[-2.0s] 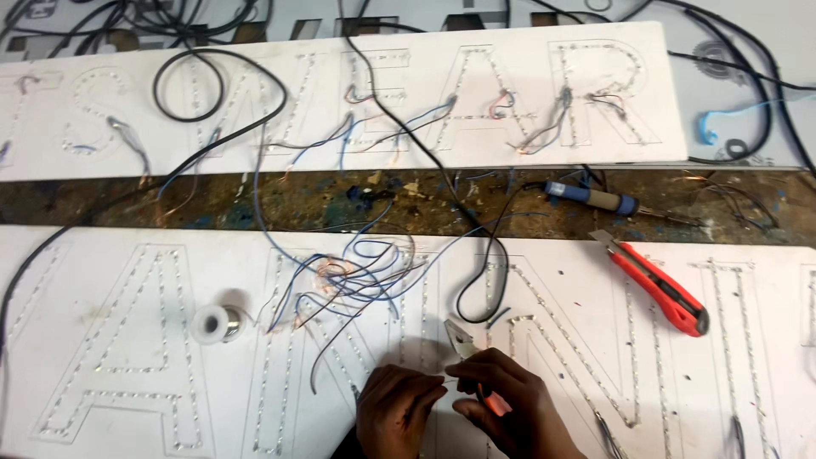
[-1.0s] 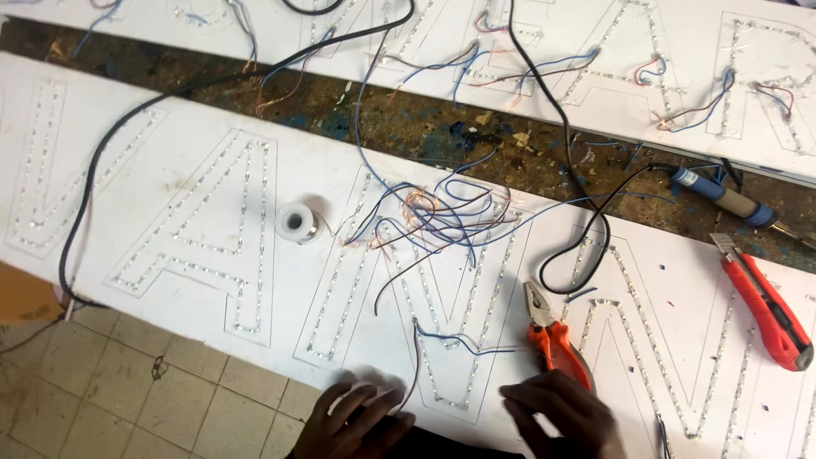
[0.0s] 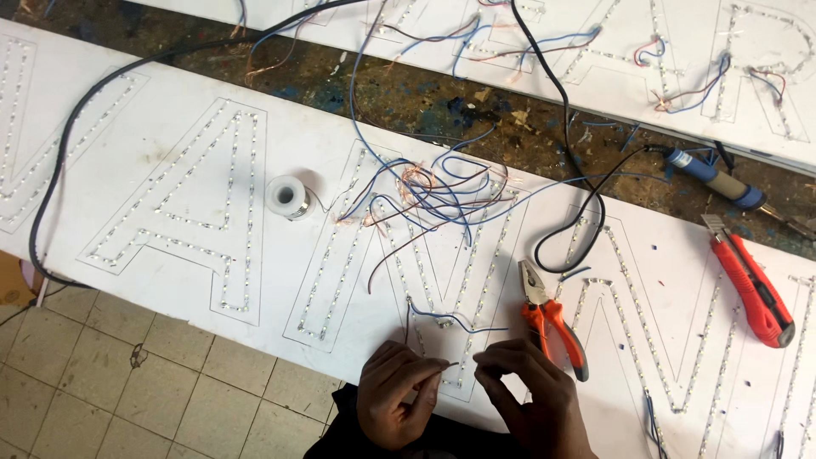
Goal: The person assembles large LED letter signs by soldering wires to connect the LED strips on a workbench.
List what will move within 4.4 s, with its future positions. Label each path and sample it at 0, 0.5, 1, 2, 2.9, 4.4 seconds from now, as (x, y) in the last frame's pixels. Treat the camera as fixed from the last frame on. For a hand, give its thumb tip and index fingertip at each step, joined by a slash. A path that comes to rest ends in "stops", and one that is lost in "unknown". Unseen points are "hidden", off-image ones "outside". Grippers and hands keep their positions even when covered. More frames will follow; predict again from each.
orange-handled pliers: (544, 314) (544, 314) (539, 316) (509, 371) (496, 370) (488, 367)
brown lead wire: (441, 367) (471, 360) (490, 349) (455, 318) (454, 335) (454, 331)
left hand: (439, 370)/(445, 365) (450, 372)/(459, 364) (481, 357)/(480, 352) (443, 334)/(449, 328) (463, 343)/(464, 342) (461, 344)/(458, 360)
right hand: (478, 373)/(477, 363) (510, 351)/(511, 352) (534, 354)/(551, 341) (521, 395)/(492, 367) (501, 402)/(499, 410) (489, 399)/(486, 396)

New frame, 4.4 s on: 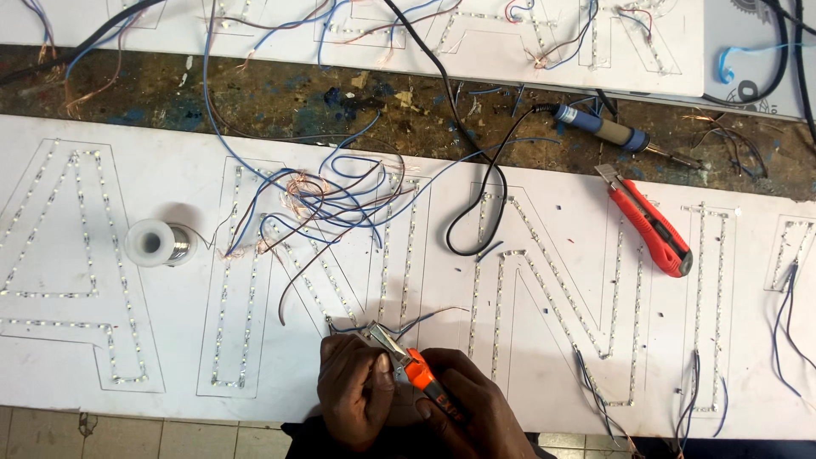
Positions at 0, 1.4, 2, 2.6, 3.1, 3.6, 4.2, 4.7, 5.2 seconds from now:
orange-handled pliers: (416, 370) (418, 375) (417, 375) (416, 372) (415, 374) (416, 373) (418, 375) (412, 364) (415, 352)
brown lead wire: (375, 342) (386, 349) (386, 349) (385, 349) (384, 350) (384, 350) (388, 353) (381, 354) (378, 349)
left hand: (380, 357)/(385, 371) (382, 357)/(387, 367) (380, 356)/(377, 379) (383, 356)/(386, 368) (383, 360)/(382, 370) (382, 362)/(382, 369) (382, 363)/(381, 376) (370, 361)/(372, 375) (366, 358)/(368, 376)
right hand: (420, 404)/(422, 397) (424, 402)/(408, 372) (423, 401)/(407, 373) (425, 402)/(405, 368) (422, 404)/(403, 378) (422, 403)/(405, 368) (426, 398)/(420, 374) (420, 387)/(415, 374) (423, 370)/(421, 350)

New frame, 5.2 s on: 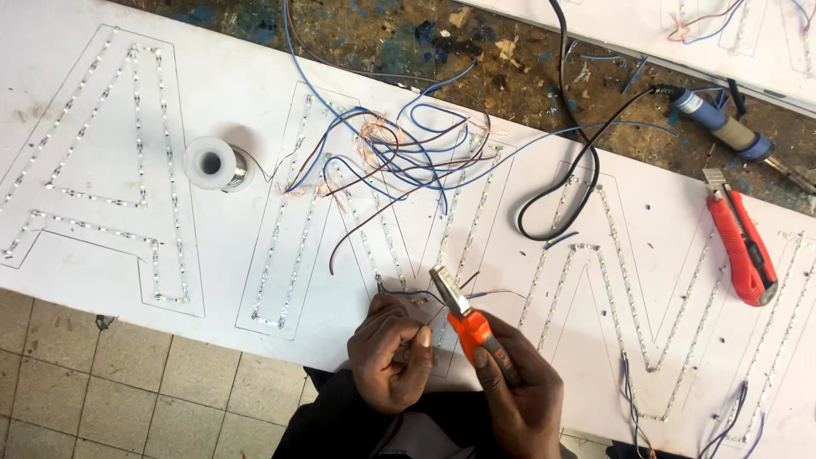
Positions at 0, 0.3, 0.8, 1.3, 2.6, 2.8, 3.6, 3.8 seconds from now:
orange-handled pliers: (471, 329) (596, 283) (620, 268) (607, 271) stops
brown lead wire: (433, 319) (415, 325) (458, 352) (470, 365) (477, 367) (477, 370) (473, 372) (469, 371)
left hand: (426, 328)/(421, 346) (411, 336)/(406, 353) (445, 356)/(451, 357) (462, 360)/(466, 360) (475, 366)/(472, 345) (468, 347)/(469, 360) (473, 340)/(439, 367) (480, 345)/(456, 356)
right hand: (478, 350)/(472, 327) (589, 311)/(560, 318) (608, 277)/(618, 293) (476, 376)/(481, 360) (494, 370)/(504, 387) (489, 373)/(498, 386) (504, 387)/(525, 413) (539, 379)/(551, 412)

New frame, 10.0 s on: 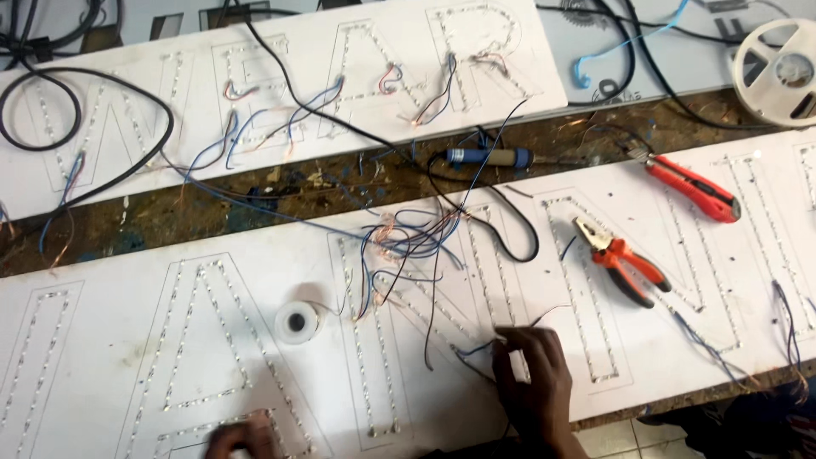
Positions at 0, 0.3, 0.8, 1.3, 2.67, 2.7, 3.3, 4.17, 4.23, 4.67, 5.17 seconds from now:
bundle of blue and brown wire scraps: (402, 245) (402, 245) (402, 245) (402, 245) (314, 175) (311, 172) (117, 149) (392, 339) (393, 350) (320, 402) outside
left hand: (259, 414)/(263, 436) (360, 454)/outside outside outside (248, 167)/(259, 159) (249, 165)/(261, 158) (58, 122)/(69, 110) (383, 443)/(389, 361) (389, 444)/(400, 374) (287, 426)/(306, 427) (113, 450)/outside
right hand: (501, 342)/(499, 331) (544, 408)/(547, 390) (562, 421)/(563, 407) (475, 394)/(475, 378) (327, 235)/(364, 171) (293, 245)/(334, 167) (498, 128)/(476, 148) (401, 336)/(386, 355) (387, 363)/(372, 381) outside/(340, 453) (545, 429)/(531, 432)

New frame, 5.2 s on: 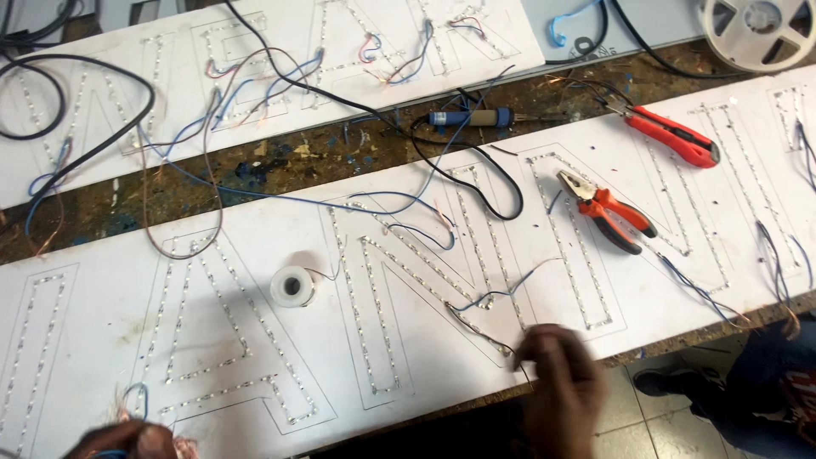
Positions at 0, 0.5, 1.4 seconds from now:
bundle of blue and brown wire scraps: (138, 433) (288, 375) (328, 407)
left hand: (122, 409)/(128, 446) (308, 353)/(336, 343) (302, 383)/(341, 405)
right hand: (541, 343)/(527, 347) (546, 333)/(540, 328) (396, 336)/(412, 351)

